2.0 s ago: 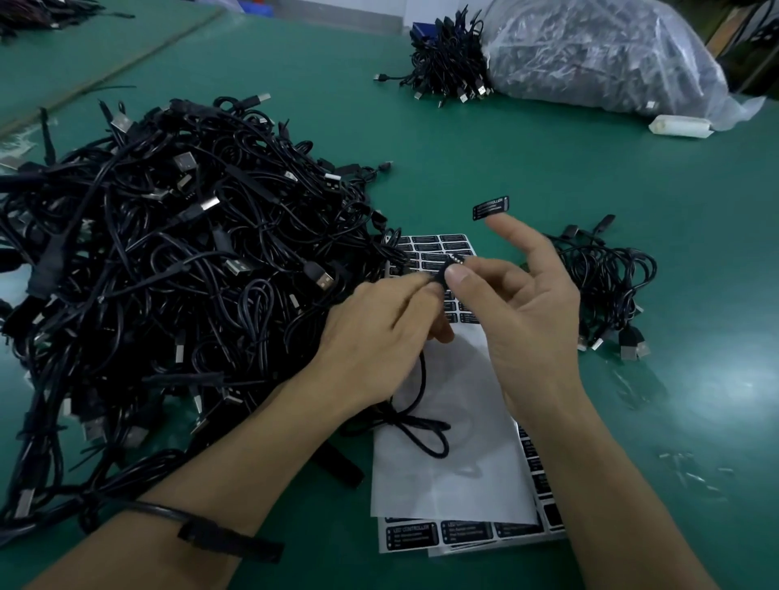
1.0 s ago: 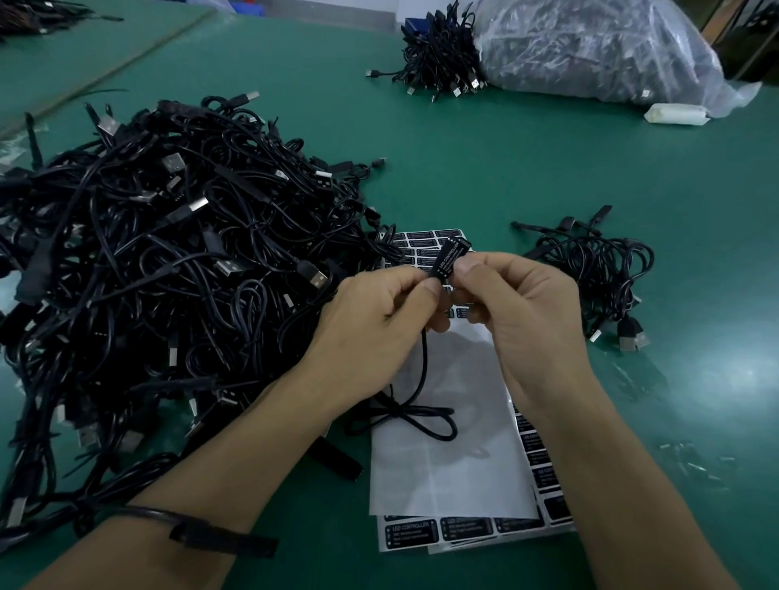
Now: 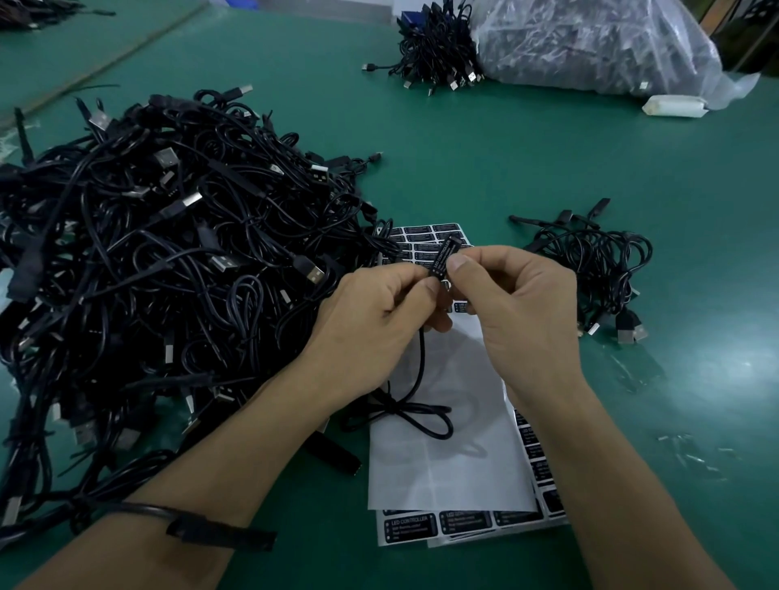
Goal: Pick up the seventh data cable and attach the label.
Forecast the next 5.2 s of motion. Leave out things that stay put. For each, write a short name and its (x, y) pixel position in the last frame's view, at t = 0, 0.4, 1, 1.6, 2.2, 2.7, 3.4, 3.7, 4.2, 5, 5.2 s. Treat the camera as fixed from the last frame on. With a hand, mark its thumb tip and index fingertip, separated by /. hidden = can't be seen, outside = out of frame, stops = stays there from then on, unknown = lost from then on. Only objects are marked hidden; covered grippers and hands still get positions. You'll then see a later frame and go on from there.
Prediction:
black USB data cable: (402, 403) (401, 402) (401, 402) (401, 402) (402, 401) (405, 401) (400, 407) (400, 405) (406, 396) (406, 383) (407, 384)
left hand: (434, 274)/(448, 306) (434, 276)/(451, 302) (433, 277)/(456, 297) (432, 277)/(456, 295) (432, 276)/(453, 293) (436, 277)/(457, 294) (441, 276)/(440, 288) (440, 270)/(443, 285) (441, 271)/(445, 274) (442, 273)/(433, 258) (448, 281)/(431, 256)
right hand: (451, 259)/(442, 269) (451, 259)/(444, 270) (452, 260)/(445, 271) (451, 261)/(448, 267) (440, 260)/(451, 264) (440, 263)/(465, 229) (447, 256)/(445, 247) (440, 264)/(444, 238) (446, 251)/(449, 240) (445, 256)/(464, 225) (448, 259)/(471, 219)

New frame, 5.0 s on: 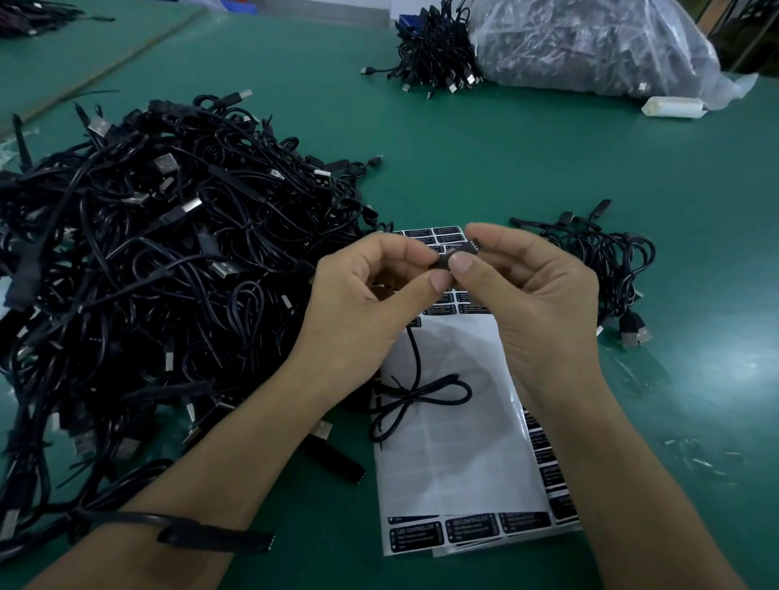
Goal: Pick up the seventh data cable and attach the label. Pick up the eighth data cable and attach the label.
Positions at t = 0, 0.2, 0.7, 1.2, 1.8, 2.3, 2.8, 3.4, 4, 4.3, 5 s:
black USB data cable: (414, 389) (415, 391) (415, 390) (416, 390) (421, 389) (420, 386) (426, 316) (581, 223) stops
black USB data cable: hidden hidden hidden hidden hidden hidden hidden hidden (335, 200) (329, 186) (420, 261)
small black label sticker: hidden hidden hidden hidden hidden (434, 218) (355, 194) hidden hidden hidden hidden
left hand: (446, 277)/(438, 261) (452, 285)/(435, 259) (448, 289)/(439, 265) (448, 287)/(440, 263) (447, 281)/(442, 269) (417, 252)/(437, 259) (365, 219)/(382, 230) (396, 248)/(409, 257) (421, 295)/(421, 328) (418, 275)/(416, 298) (304, 183)/(354, 186)
right hand: (449, 260)/(468, 229) (452, 263)/(476, 222) (458, 259)/(479, 222) (458, 257)/(478, 224) (472, 248)/(482, 221) (415, 289)/(412, 274) (396, 343)/(403, 337) (568, 249)/(637, 227) (307, 189)/(331, 169) (323, 135)/(323, 130) (452, 168)/(423, 184)

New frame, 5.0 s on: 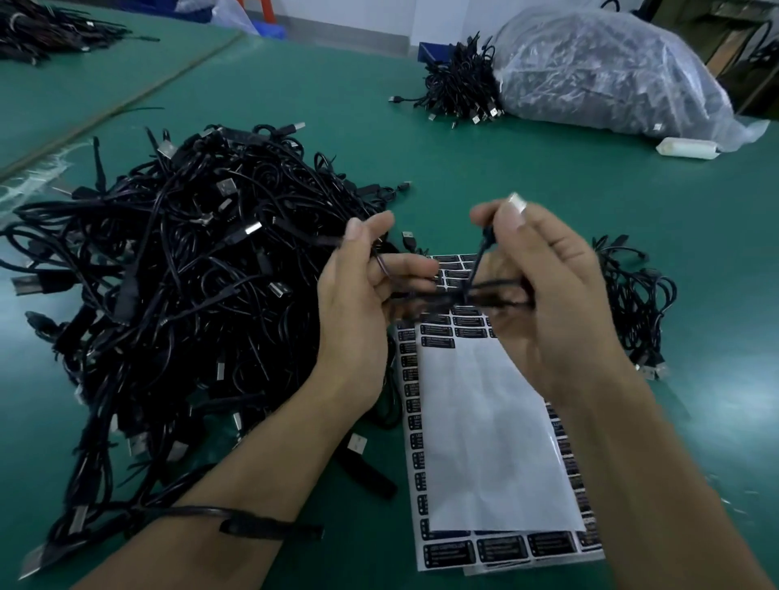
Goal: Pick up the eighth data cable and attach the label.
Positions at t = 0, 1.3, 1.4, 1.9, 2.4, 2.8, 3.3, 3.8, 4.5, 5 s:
black USB data cable: (460, 294) (446, 335) (447, 336) (449, 335) (443, 322) (469, 332) (447, 310) (450, 300) (441, 336) (444, 320)
partly peeled label sheet: (484, 377) (484, 377) (484, 377) (484, 377) (484, 377) (484, 377) (484, 377) (503, 386) (511, 377) (518, 385)
left hand: (356, 216)/(397, 219) (389, 242)/(443, 287) (389, 238)/(449, 288) (431, 247)/(474, 270) (452, 267)/(441, 248) (469, 292)/(482, 268) (410, 241)/(428, 266) (444, 283)/(449, 286) (461, 339)/(471, 324) (484, 344)/(479, 320)
right hand: (498, 214)/(473, 228) (481, 304)/(463, 306) (481, 304)/(466, 307) (481, 302)/(465, 299) (463, 304)/(459, 280) (478, 288)/(465, 291) (526, 266)/(491, 265) (478, 346)/(517, 312) (487, 342)/(495, 323) (487, 349)/(491, 319)

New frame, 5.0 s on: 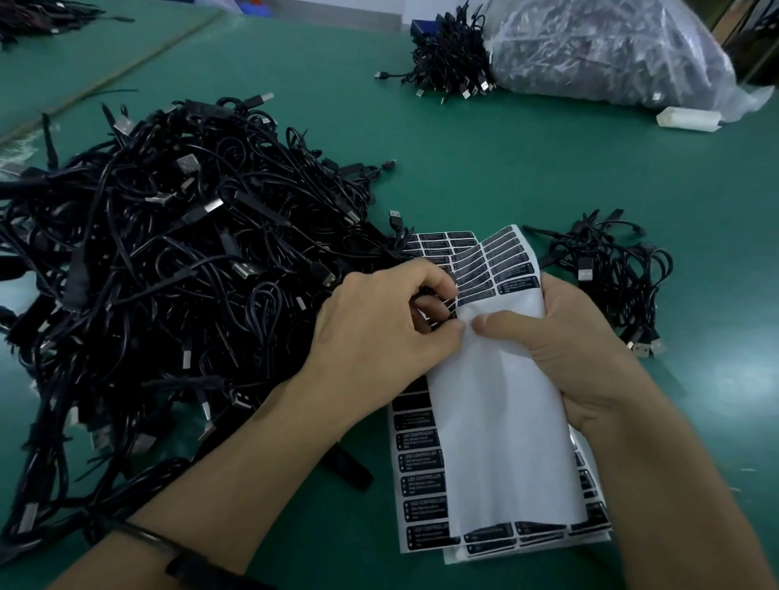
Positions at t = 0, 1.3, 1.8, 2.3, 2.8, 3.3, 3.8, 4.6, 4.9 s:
black USB data cable: (424, 298) (405, 283) (399, 278) (400, 283) (400, 277) (405, 282) (432, 257) (449, 261) (456, 266)
small black label sticker: hidden hidden (443, 292) (449, 284) (463, 263) (472, 268) (523, 210) (495, 251) (483, 254)
left hand: (466, 321)/(460, 296) (433, 285)/(440, 269) (434, 273)/(441, 255) (439, 267)/(442, 258) (444, 281)/(449, 253) (446, 275)/(452, 257) (436, 262)/(439, 242) (444, 268)/(450, 293) (452, 277)/(466, 287)
right hand: (471, 327)/(475, 296) (473, 332)/(537, 258) (433, 299)/(468, 294) (440, 289)/(441, 297) (458, 280)/(454, 286) (468, 272)/(468, 286) (484, 255)/(512, 220) (493, 253)/(489, 262) (480, 259)/(475, 268)

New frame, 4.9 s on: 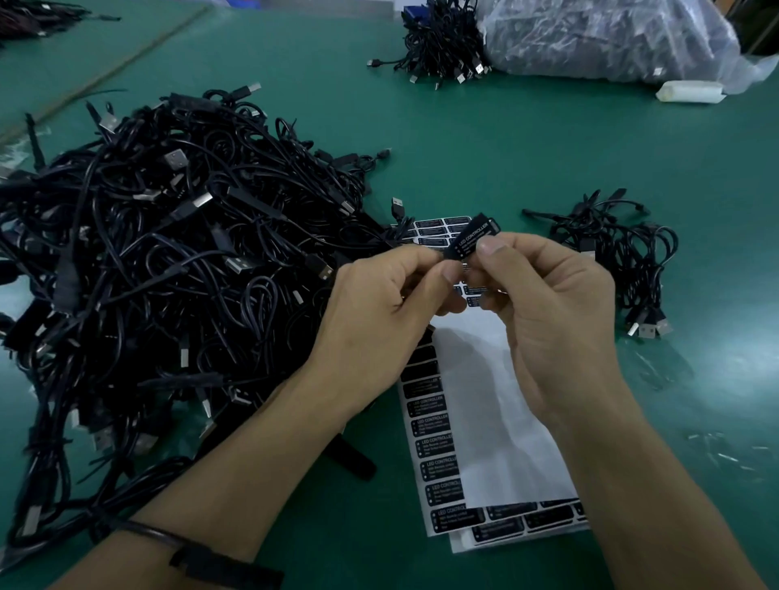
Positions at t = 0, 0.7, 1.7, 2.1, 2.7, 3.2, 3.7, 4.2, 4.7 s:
black USB data cable: (453, 252) (451, 260) (453, 264) (454, 264) (454, 265) (456, 263) (457, 263) (398, 293) (358, 298)
small black label sticker: (478, 236) (471, 242) (473, 246) (473, 246) (477, 242) (480, 237) (467, 258) (400, 166) (342, 126)
left hand: (449, 263)/(464, 273) (452, 269)/(461, 276) (449, 270)/(456, 288) (452, 272)/(461, 284) (449, 271)/(459, 285) (449, 269)/(459, 277) (446, 257)/(455, 277) (390, 189)/(403, 188) (339, 149)/(352, 179)
right hand: (477, 244)/(472, 253) (475, 246)/(467, 255) (478, 242)/(472, 253) (478, 243)/(472, 251) (467, 246)/(475, 252) (466, 244)/(507, 226) (474, 245)/(471, 245) (377, 323)/(377, 271) (348, 313)/(347, 303)

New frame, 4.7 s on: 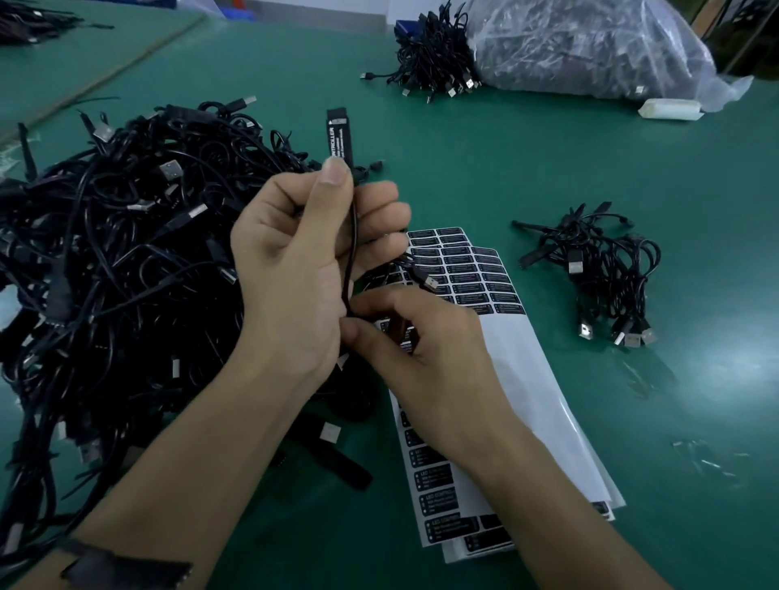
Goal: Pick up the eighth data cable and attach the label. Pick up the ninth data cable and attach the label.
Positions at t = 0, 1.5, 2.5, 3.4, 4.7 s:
black USB data cable: (353, 310) (635, 289) stops
black USB data cable: hidden (366, 249) (448, 329) (351, 416) (355, 450)
partly peeled label sheet: (511, 360) (511, 360) (511, 360) (488, 370) (455, 383)
left hand: (335, 164)/(348, 193) (425, 322)/(409, 338) (375, 228)/(413, 254) (414, 254)/(442, 251) (466, 303)/(418, 302)
right hand: (342, 324)/(342, 314) (355, 269)/(338, 250) (453, 327)/(437, 336) (456, 335)/(504, 272) (463, 308)/(463, 279)

